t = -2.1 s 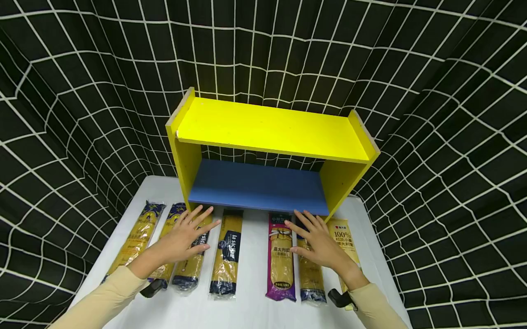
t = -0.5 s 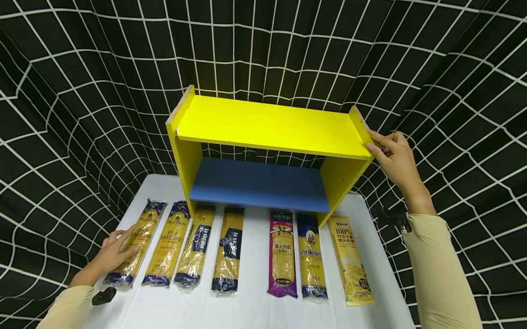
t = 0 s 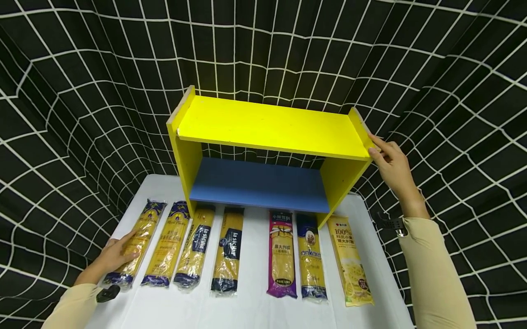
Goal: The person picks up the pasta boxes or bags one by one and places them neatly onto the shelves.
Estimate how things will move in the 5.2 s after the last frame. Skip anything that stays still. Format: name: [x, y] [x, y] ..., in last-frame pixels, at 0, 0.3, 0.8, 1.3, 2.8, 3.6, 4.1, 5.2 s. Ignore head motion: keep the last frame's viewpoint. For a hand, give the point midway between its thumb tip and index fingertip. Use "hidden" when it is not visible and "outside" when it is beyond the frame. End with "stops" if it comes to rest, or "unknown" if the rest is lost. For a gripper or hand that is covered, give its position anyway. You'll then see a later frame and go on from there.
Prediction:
yellow spaghetti bag with blue ends: [137, 241] [138, 240] [140, 240] [139, 241] [137, 191] [127, 141] [140, 119] [192, 128]
left hand: [143, 242] [145, 240] [146, 240] [145, 239] [140, 186] [129, 136] [144, 109] [198, 116]

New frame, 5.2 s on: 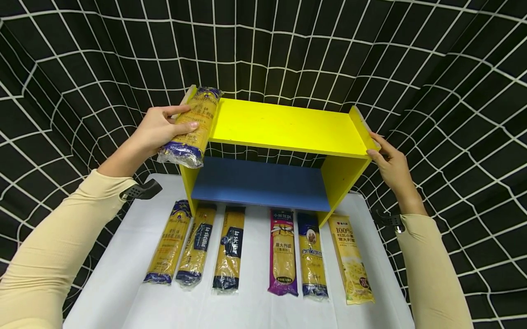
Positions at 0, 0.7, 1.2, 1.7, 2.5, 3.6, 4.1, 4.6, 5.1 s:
left hand: [199, 115] [196, 121] [195, 122] [190, 127] [193, 150] [196, 140] [192, 139] [162, 155] [169, 208]

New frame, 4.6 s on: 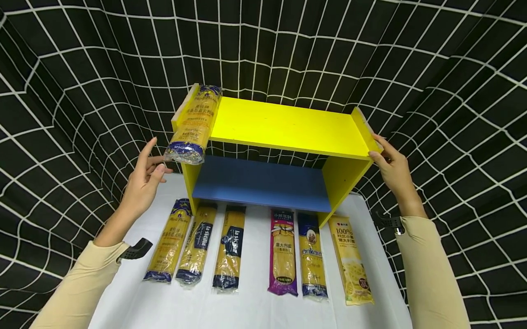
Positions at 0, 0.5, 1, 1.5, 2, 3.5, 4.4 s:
yellow spaghetti bag with blue ends: [171, 239] [171, 239] [171, 240] [172, 240] [173, 237] [170, 236] [165, 230]
left hand: [165, 153] [171, 207] [177, 235] [179, 235] [181, 233] [179, 234] [173, 226]

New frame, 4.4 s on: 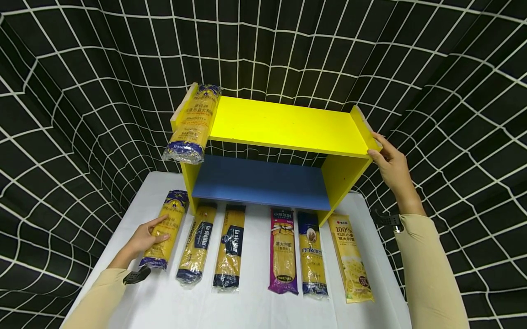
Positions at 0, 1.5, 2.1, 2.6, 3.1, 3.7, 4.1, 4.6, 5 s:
yellow spaghetti bag with blue ends: [166, 229] [154, 192] [149, 171] [148, 152] [150, 130] [154, 108] [161, 99] [190, 90] [220, 91]
left hand: [173, 226] [161, 186] [157, 165] [157, 143] [157, 121] [161, 97] [170, 86] [200, 74] [230, 77]

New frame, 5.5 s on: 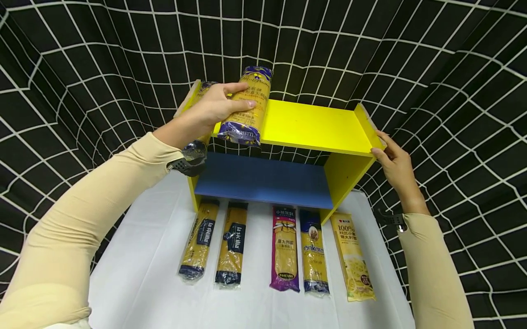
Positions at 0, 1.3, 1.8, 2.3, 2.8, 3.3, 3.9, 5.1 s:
yellow spaghetti bag with blue ends: [249, 105] [255, 128] [255, 129] [253, 131] [253, 131] [254, 131] [254, 131] [257, 124]
left hand: [257, 92] [266, 120] [266, 123] [263, 124] [261, 133] [258, 142] [257, 144] [261, 136]

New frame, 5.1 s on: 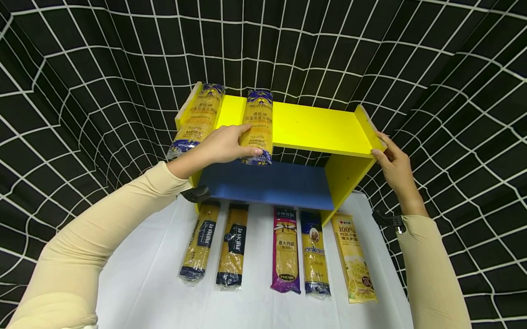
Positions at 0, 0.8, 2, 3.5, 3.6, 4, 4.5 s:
left hand: [262, 137] [258, 132] [222, 228] [213, 233] [213, 234] [210, 236] [208, 233]

